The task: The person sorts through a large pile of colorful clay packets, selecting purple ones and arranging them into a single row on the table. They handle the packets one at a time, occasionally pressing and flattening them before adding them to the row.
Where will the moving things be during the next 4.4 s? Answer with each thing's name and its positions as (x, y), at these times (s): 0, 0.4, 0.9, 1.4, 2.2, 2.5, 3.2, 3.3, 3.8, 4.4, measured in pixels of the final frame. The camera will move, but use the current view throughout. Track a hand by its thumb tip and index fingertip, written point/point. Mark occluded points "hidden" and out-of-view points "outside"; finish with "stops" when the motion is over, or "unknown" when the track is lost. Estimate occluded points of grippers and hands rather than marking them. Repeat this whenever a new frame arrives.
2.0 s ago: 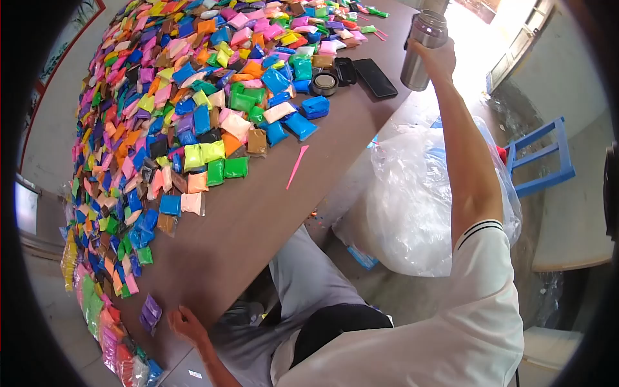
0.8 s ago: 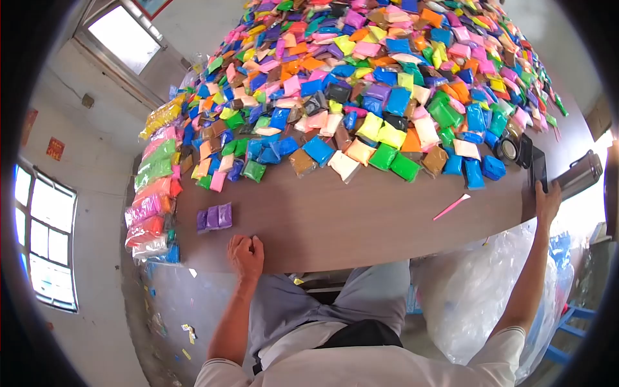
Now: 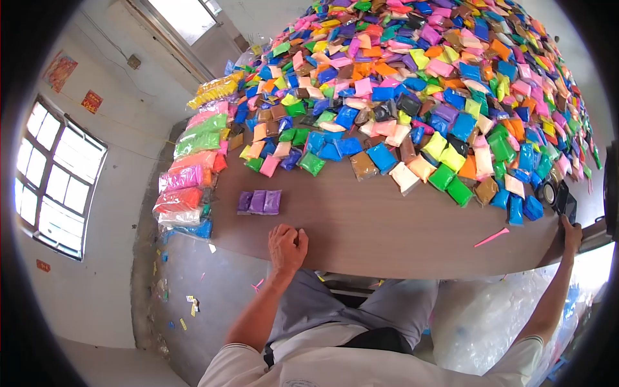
right hand: (565, 216)/(574, 225) (566, 217)/(575, 220) (565, 218)/(573, 218) (562, 220)/(576, 221) (562, 220)/(576, 221) (562, 219)/(575, 222) (532, 234)/(535, 231) (497, 242)/(497, 244) (480, 248)/(481, 251) (472, 248)/(472, 248)

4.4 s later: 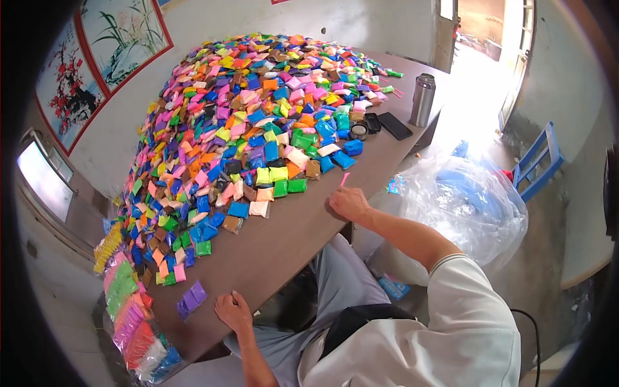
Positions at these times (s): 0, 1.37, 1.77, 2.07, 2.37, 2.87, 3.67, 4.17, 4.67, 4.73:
purple clay packet: (255, 153) (255, 153) (255, 153) (255, 153) (255, 153) (255, 155) (243, 275) (230, 284) stops
right hand: (334, 202)/(336, 203) (303, 128)/(302, 119) (287, 120)/(288, 118) (297, 114)/(302, 117) (289, 119)/(290, 117) (262, 155)/(253, 149) (247, 276)/(237, 270) (233, 285)/(223, 278) stops

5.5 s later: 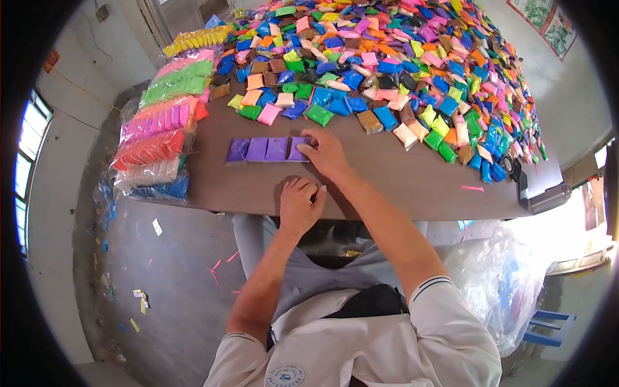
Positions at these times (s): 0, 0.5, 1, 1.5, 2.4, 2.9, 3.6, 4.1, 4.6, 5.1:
purple clay packet: hidden hidden hidden hidden hidden hidden (254, 77) (261, 71) (329, 118) (358, 157)
left hand: (323, 189)/(316, 194) (324, 191)/(317, 193) (324, 195)/(318, 198) (325, 193)/(315, 205) (360, 188)/(352, 190) (356, 179)/(348, 184) (354, 179)/(350, 181) (351, 175)/(345, 179) (351, 169)/(342, 179) (344, 164)/(344, 175)
right hand: (299, 148)/(305, 137) (300, 150)/(302, 146) (307, 143)/(309, 144) (323, 134)/(319, 150) (321, 136)/(324, 147) (270, 74)/(278, 61) (262, 81)/(256, 75) (266, 64)/(262, 63) (326, 117)/(324, 113) (358, 155)/(353, 149)

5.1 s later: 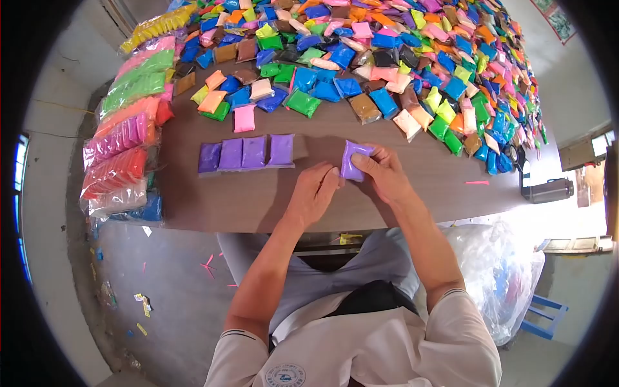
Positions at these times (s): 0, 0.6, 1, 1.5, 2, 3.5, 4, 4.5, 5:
purple clay packet: (355, 162) (308, 149) stops
purple clay packet: hidden hidden hidden hidden hidden (299, 73) (353, 182) (350, 178) (335, 152)
left hand: (338, 171)/(337, 183) (346, 191)/(338, 190) (346, 193)/(338, 193) (350, 195)/(341, 195) (348, 192)/(340, 193) (343, 182)/(338, 190) (355, 195)/(345, 188) (353, 190)/(339, 184) (349, 190)/(340, 191)
right hand: (356, 161)/(348, 151) (304, 146)/(307, 132) (313, 144)/(315, 131) (317, 143)/(316, 136) (275, 52)/(270, 50) (296, 72)/(294, 69) (355, 191)/(350, 171) (355, 176)/(346, 169) (336, 152)/(339, 139)

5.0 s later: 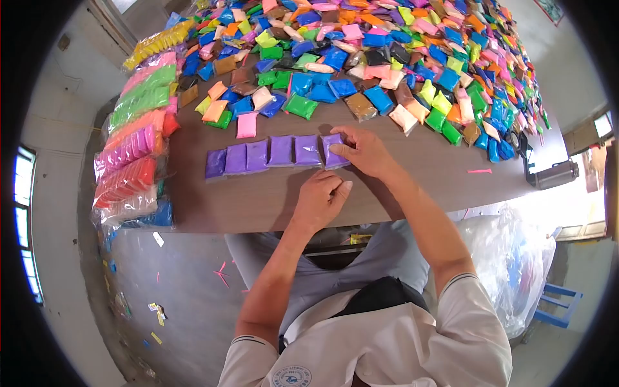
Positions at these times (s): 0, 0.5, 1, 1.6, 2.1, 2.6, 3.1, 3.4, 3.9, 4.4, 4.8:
dark purple clay packet: hidden hidden hidden hidden hidden hidden hidden (265, 39) (367, 101) (385, 147) (389, 169)
left hand: (349, 185)/(340, 187) (349, 186)/(342, 186) (351, 187)/(344, 187) (361, 190)/(347, 194) (360, 191)/(348, 195) (359, 193)/(347, 196) (355, 193)/(350, 195) (356, 193)/(348, 195) (359, 187)/(346, 191) (358, 179)/(344, 183) (359, 178)/(344, 185)
right hand: (335, 150)/(337, 137) (333, 150)/(337, 145) (342, 143)/(345, 143) (282, 69)/(283, 60) (258, 62)/(270, 45) (253, 63)/(251, 62) (270, 54)/(273, 39) (258, 41)/(262, 38) (362, 91)/(360, 95) (386, 155)/(390, 144) (391, 176)/(386, 171)

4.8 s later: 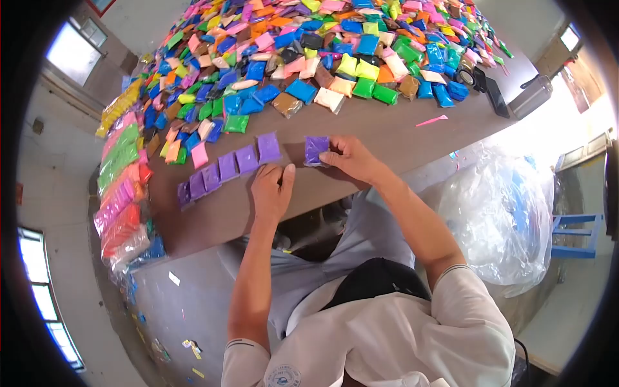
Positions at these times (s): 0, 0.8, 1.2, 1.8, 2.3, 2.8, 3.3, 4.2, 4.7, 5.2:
dark purple clay packet: (316, 151) (300, 167) (231, 138) (166, 199) (170, 204) (168, 205) (169, 202) stops
purple clay packet: hidden hidden hidden hidden hidden hidden hidden (300, 7) (301, 8) (317, 24)
left hand: (292, 168)/(283, 179) (301, 182)/(290, 186) (296, 183)/(291, 189) (307, 192)/(302, 193) (311, 191)/(305, 195) (297, 196)/(292, 203) (302, 195)/(295, 204) (245, 190)/(241, 196) stops
right hand: (319, 156)/(315, 154) (303, 168)/(300, 168) (234, 146)/(233, 138) (168, 199)/(163, 188) (173, 206)/(169, 195) (174, 209)/(172, 201) (177, 208)/(174, 202) (304, 21)/(302, 15) (298, 15)/(306, 1) (319, 20)/(314, 24)

